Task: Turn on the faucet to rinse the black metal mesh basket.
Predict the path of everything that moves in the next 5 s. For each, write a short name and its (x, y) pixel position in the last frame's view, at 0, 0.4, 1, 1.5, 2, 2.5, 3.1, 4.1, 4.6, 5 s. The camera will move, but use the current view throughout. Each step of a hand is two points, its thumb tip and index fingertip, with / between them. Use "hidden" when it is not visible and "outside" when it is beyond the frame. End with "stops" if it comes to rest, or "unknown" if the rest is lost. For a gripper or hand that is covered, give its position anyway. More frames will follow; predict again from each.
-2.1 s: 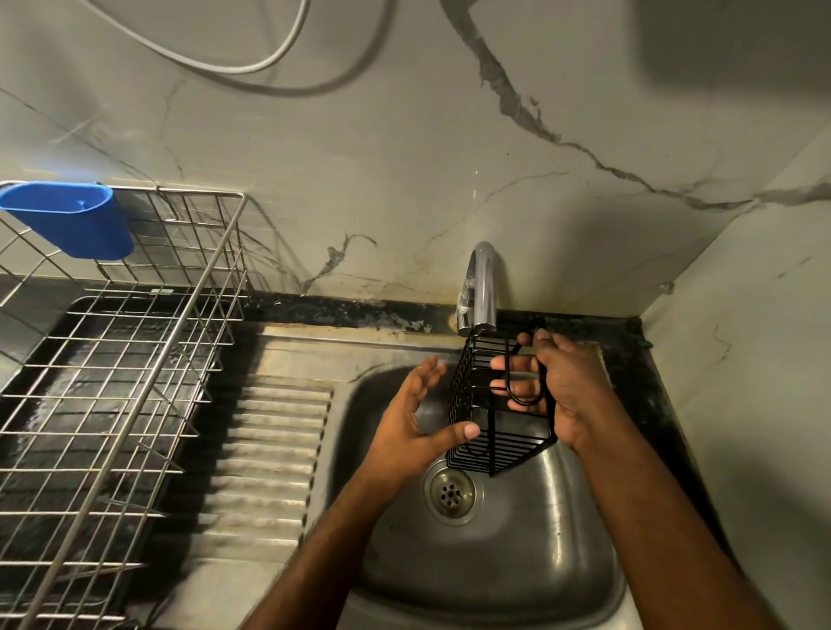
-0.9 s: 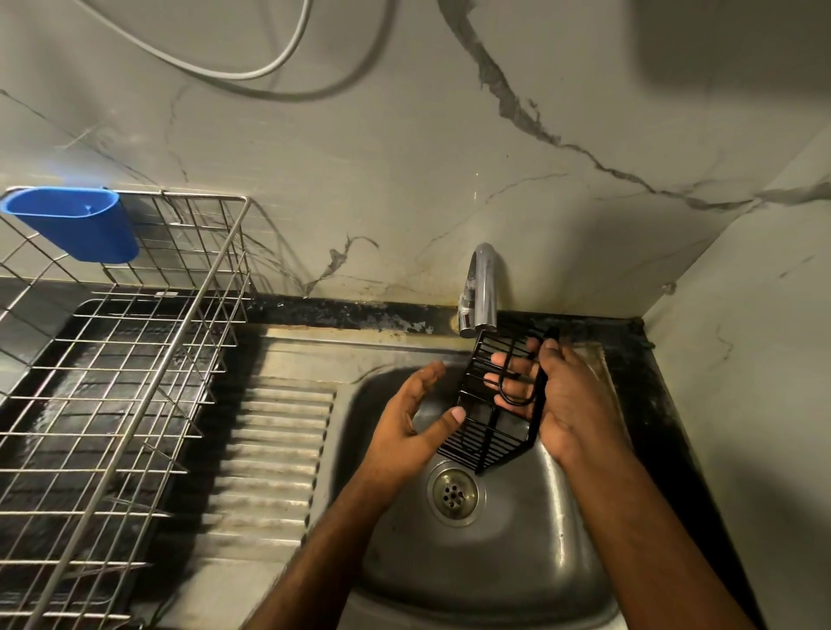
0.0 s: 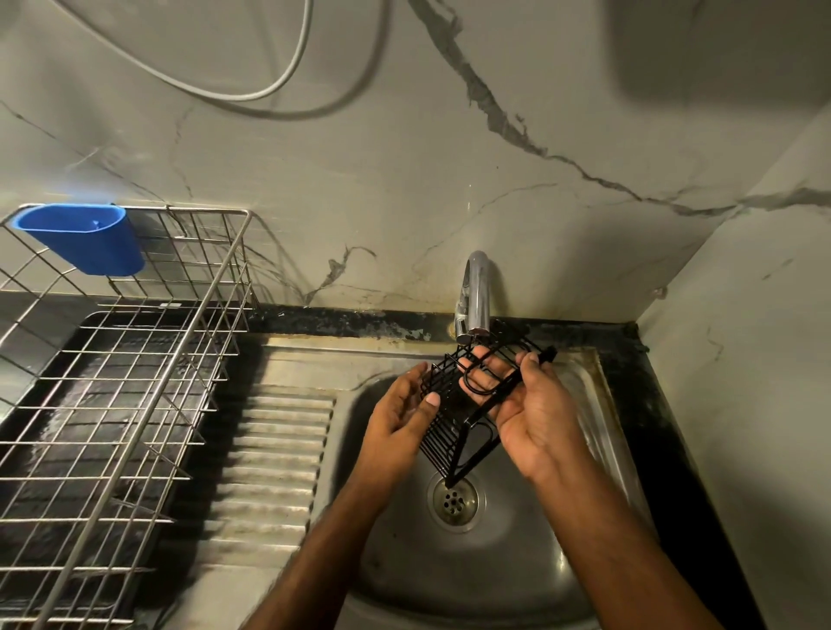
left hand: (430, 406)/(427, 370) (471, 458)/(424, 355) (458, 439)/(436, 365) (446, 439)/(434, 360) (445, 437)/(431, 353) (441, 432)/(432, 350) (447, 429)/(442, 349) (439, 424)/(434, 347) (429, 420)/(430, 341) (418, 424)/(420, 344)
right hand: (526, 352)/(511, 352) (526, 355)/(513, 351) (524, 361)/(508, 376) (517, 377)/(522, 331) (545, 374)/(539, 340) (548, 374)/(544, 338) (559, 373)/(554, 341) (549, 374)/(544, 339) (540, 371)/(534, 336) (530, 375)/(531, 340)

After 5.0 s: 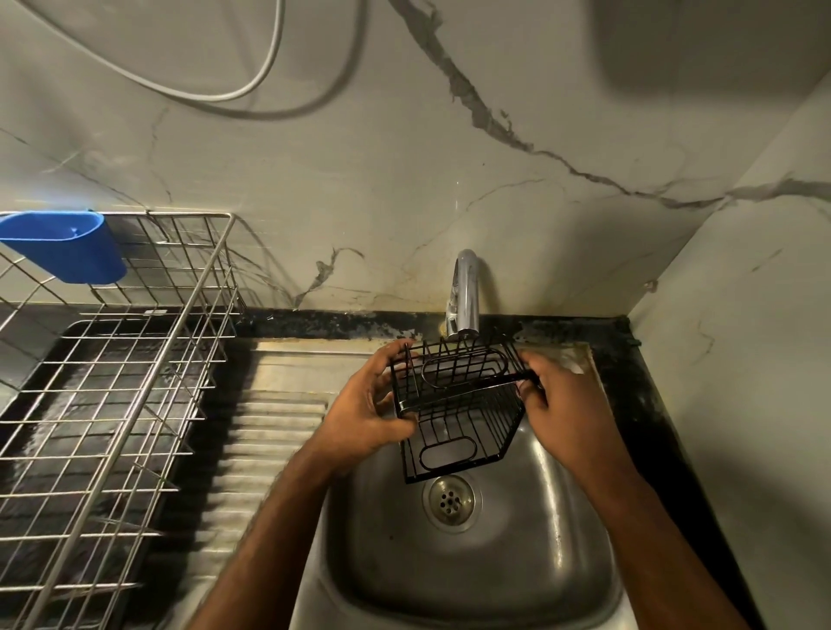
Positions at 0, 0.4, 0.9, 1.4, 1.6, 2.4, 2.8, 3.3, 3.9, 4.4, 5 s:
black metal wire basket: (458, 405) (437, 408) (424, 411) (452, 411) (464, 410) (483, 406) (488, 405) (485, 405) (481, 404) (484, 403) (488, 405)
left hand: (409, 427)/(410, 346) (387, 433)/(391, 350) (373, 437)/(374, 353) (406, 431)/(403, 349) (420, 432)/(415, 349) (443, 409)/(413, 336) (440, 391)/(421, 356) (432, 388)/(435, 369) (425, 389)/(430, 372) (428, 391)/(434, 373) (431, 399)/(430, 401)
right hand: (521, 374)/(522, 339) (500, 375)/(499, 338) (484, 379)/(485, 339) (519, 376)/(516, 338) (531, 380)/(529, 341) (554, 381)/(552, 347) (557, 380)/(559, 350) (556, 381)/(556, 347) (550, 380)/(551, 344) (555, 383)/(556, 346) (561, 387)/(560, 349)

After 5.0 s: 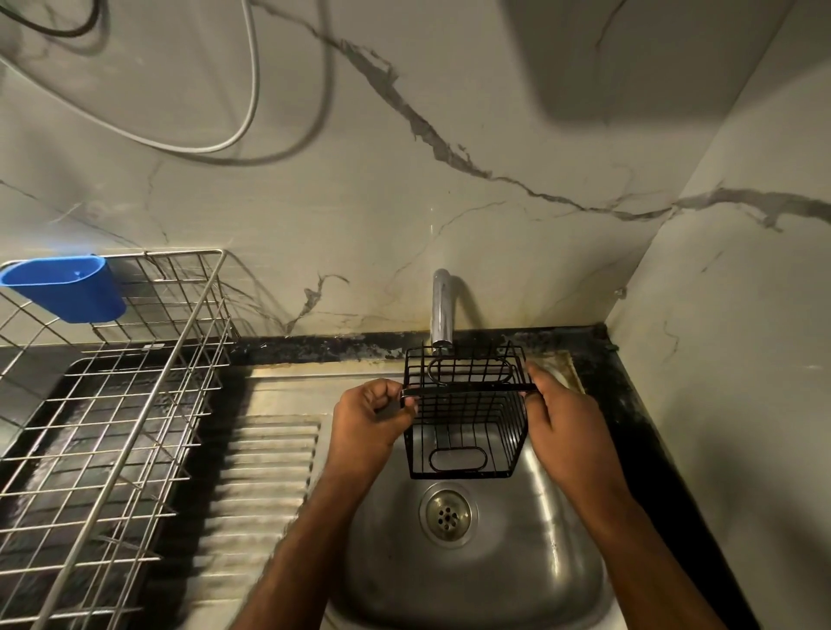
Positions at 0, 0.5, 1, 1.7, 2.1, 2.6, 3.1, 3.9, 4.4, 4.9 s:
black metal wire basket: (465, 410) (462, 414) (470, 413) (475, 411) (475, 413) (475, 410) (475, 410) (479, 414) stops
left hand: (412, 409)/(410, 411) (409, 412)/(404, 412) (417, 419)/(407, 417) (426, 419)/(410, 418) (426, 418)/(412, 417) (425, 415)/(407, 413) (427, 415)/(409, 415) (431, 414)/(415, 413) (440, 415)/(422, 412) (439, 413)/(421, 413)
right hand: (530, 389)/(528, 354) (529, 391)/(527, 356) (535, 392)/(532, 357) (540, 394)/(537, 359) (541, 395)/(536, 360) (541, 393)/(536, 359) (541, 395)/(536, 361) (543, 395)/(541, 363) stops

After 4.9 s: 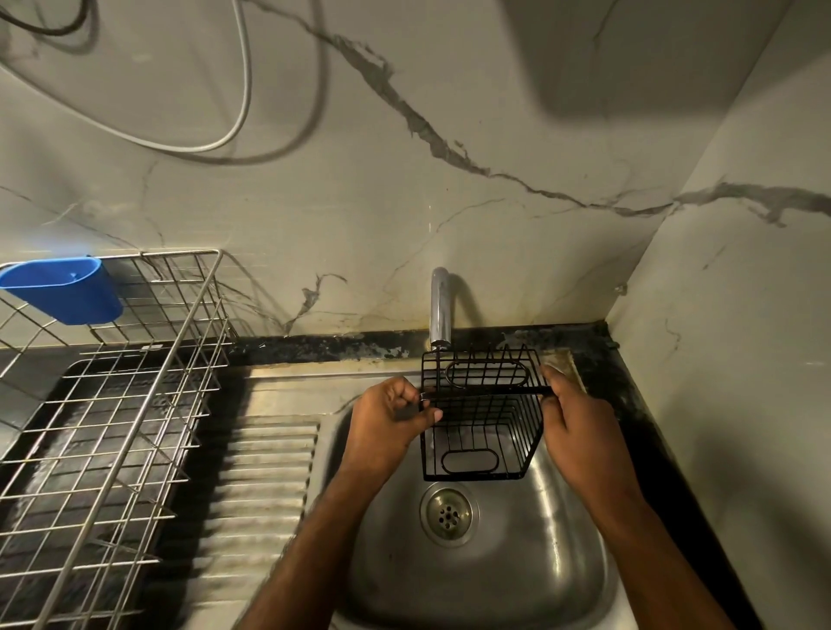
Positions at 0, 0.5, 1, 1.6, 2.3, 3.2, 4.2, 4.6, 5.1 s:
black metal wire basket: (480, 413) (481, 411) (483, 410) (489, 413) (497, 411) (473, 425) (461, 432) (462, 428) (468, 433)
left hand: (438, 413)/(420, 413) (439, 415)/(420, 414) (440, 415)/(422, 415) (447, 415)/(429, 413) (457, 415)/(436, 412) (421, 385)/(423, 381) (399, 383)/(413, 376) (412, 369)/(426, 365) (422, 358)/(432, 358)
right hand: (548, 394)/(544, 362) (549, 393)/(546, 359) (551, 392)/(548, 358) (558, 395)/(554, 361) (565, 398)/(563, 364) (525, 415)/(529, 400) (475, 374)/(468, 371) (474, 373)/(472, 377) (482, 369)/(477, 381)

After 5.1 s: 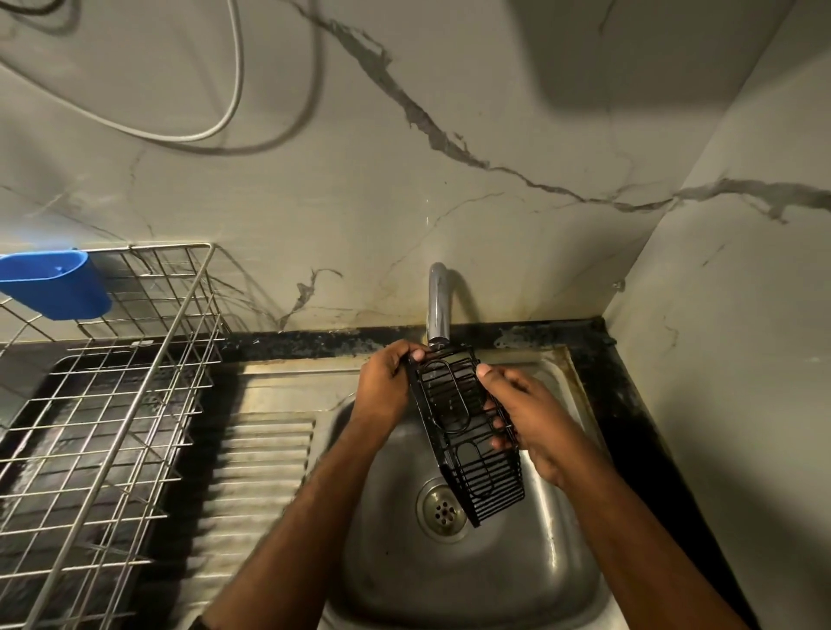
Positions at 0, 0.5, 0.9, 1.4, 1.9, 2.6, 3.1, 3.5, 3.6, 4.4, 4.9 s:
black metal wire basket: (466, 431) (469, 435) (455, 434) (438, 436) (427, 435) (404, 425) (415, 421) (417, 452) (420, 450) (447, 439) (436, 436)
left hand: (419, 354)/(429, 355) (439, 353)/(444, 345) (422, 356)/(428, 350) (399, 359)/(406, 355) (383, 360)/(389, 359) (345, 380)/(357, 396) (398, 413)/(382, 428) (382, 389)/(385, 398) (385, 383)/(399, 403) (424, 388)/(428, 397) (412, 386)/(404, 390)
right hand: (481, 367)/(476, 379) (480, 373)/(469, 387) (466, 370)/(457, 388) (446, 373)/(439, 389) (436, 371)/(429, 389) (437, 388)/(464, 366) (484, 383)/(473, 355) (467, 380)/(452, 360) (468, 378)/(452, 363) (500, 382)/(481, 358) (472, 366)/(459, 353)

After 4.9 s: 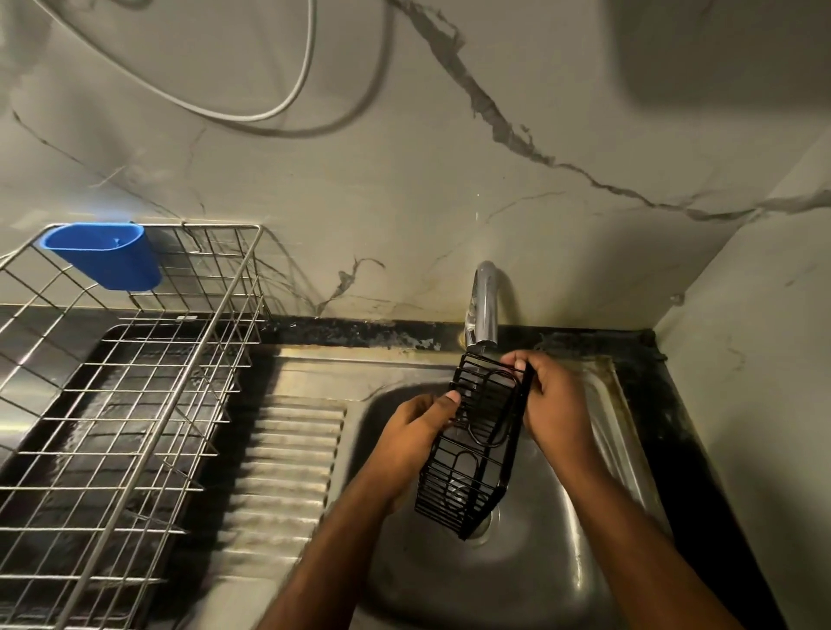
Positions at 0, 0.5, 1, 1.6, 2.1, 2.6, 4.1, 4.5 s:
black metal wire basket: (474, 442) (465, 437) (465, 434) (459, 430) (465, 438) (458, 460) (469, 493) (495, 473)
left hand: (456, 389)/(443, 391) (447, 388)/(439, 403) (440, 397)/(436, 406) (431, 386)/(425, 396) (444, 391)/(430, 404) (528, 500)/(495, 494) (415, 471)/(411, 455) (456, 450)/(446, 420)
right hand: (517, 372)/(503, 358) (498, 361)/(484, 355) (501, 365)/(492, 344) (495, 352)/(488, 345) (499, 349)/(486, 364) (533, 409)/(547, 375) (512, 442)/(506, 425) (537, 420)/(532, 405)

